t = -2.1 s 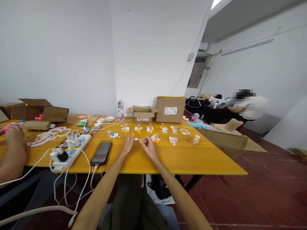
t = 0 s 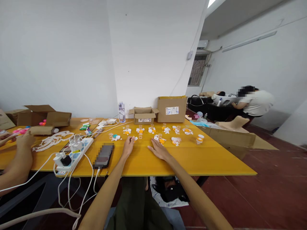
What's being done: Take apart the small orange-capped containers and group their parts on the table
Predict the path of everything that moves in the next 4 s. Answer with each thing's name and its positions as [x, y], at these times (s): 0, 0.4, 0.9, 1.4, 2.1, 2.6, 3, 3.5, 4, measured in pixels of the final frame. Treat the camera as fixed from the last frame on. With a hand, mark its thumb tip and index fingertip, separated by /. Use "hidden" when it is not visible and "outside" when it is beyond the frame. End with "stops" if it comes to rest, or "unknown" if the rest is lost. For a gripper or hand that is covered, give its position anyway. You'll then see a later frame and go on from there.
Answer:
small orange and white container: [135, 139] [135, 138] [135, 139] [138, 141] [137, 143] stops
left hand: [134, 137]/[133, 141] [135, 136]/[134, 141] [135, 137]/[134, 141] [139, 141]/[136, 141] [139, 146]/[138, 142] [140, 148]/[140, 143] [140, 148]/[140, 143] [140, 147]/[141, 145] [139, 147]/[138, 143]
right hand: [146, 147]/[148, 141] [142, 147]/[142, 140] [139, 137]/[139, 135] [141, 137]/[138, 140] [137, 142]/[137, 143] [138, 144]/[138, 143] [138, 145]/[138, 144] [138, 144]/[138, 144] [139, 141]/[139, 141]

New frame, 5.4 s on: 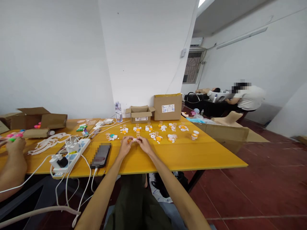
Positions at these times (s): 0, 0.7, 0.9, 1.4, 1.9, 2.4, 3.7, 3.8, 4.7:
left hand: [134, 140]/[134, 139] [134, 142]/[135, 140] [134, 142]/[135, 141] [134, 142]/[135, 141] [133, 143]/[135, 141] [133, 144]/[136, 144] [139, 146]/[140, 144] [138, 146]/[140, 143] [134, 141]/[135, 140]
right hand: [134, 141]/[134, 142] [135, 139]/[136, 143] [135, 140]/[137, 145] [136, 140]/[137, 145] [137, 138]/[137, 144] [139, 136]/[139, 142] [140, 136]/[139, 138] [140, 137]/[140, 138] [136, 138]/[135, 143]

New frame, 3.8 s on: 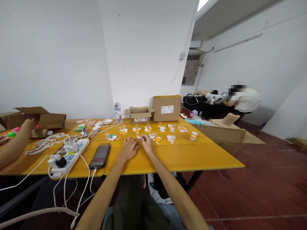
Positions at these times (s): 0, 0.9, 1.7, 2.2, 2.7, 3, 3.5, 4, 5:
left hand: [138, 146]/[139, 144] [133, 141]/[134, 140] [133, 143]/[135, 140] [132, 145]/[135, 143] [133, 145]/[136, 144] [133, 145]/[137, 141] [128, 144]/[127, 141] [130, 145]/[131, 140] [134, 136]/[134, 135]
right hand: [139, 137]/[139, 139] [135, 139]/[135, 143] [136, 138]/[136, 144] [140, 138]/[139, 139] [139, 140]/[137, 140] [137, 142]/[135, 141] [135, 144]/[133, 144] [135, 143]/[131, 143] [141, 141]/[138, 139]

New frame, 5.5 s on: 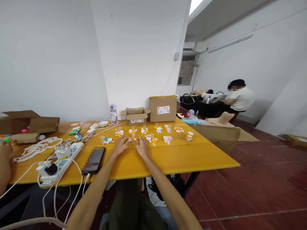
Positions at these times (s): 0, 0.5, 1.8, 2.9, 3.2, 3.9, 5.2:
left hand: [129, 141]/[130, 139] [126, 148]/[128, 145] stops
right hand: [138, 143]/[134, 141] [132, 144]/[127, 145] [130, 147]/[126, 149] stops

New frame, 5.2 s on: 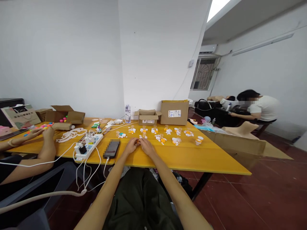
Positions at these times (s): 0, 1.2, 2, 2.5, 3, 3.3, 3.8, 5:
right hand: [140, 143]/[137, 143] [144, 143]/[141, 142] [145, 145]/[142, 142] [147, 145]/[145, 142] [147, 144]/[147, 143] [147, 143]/[146, 142] [141, 143]/[138, 141] [143, 143]/[139, 143]

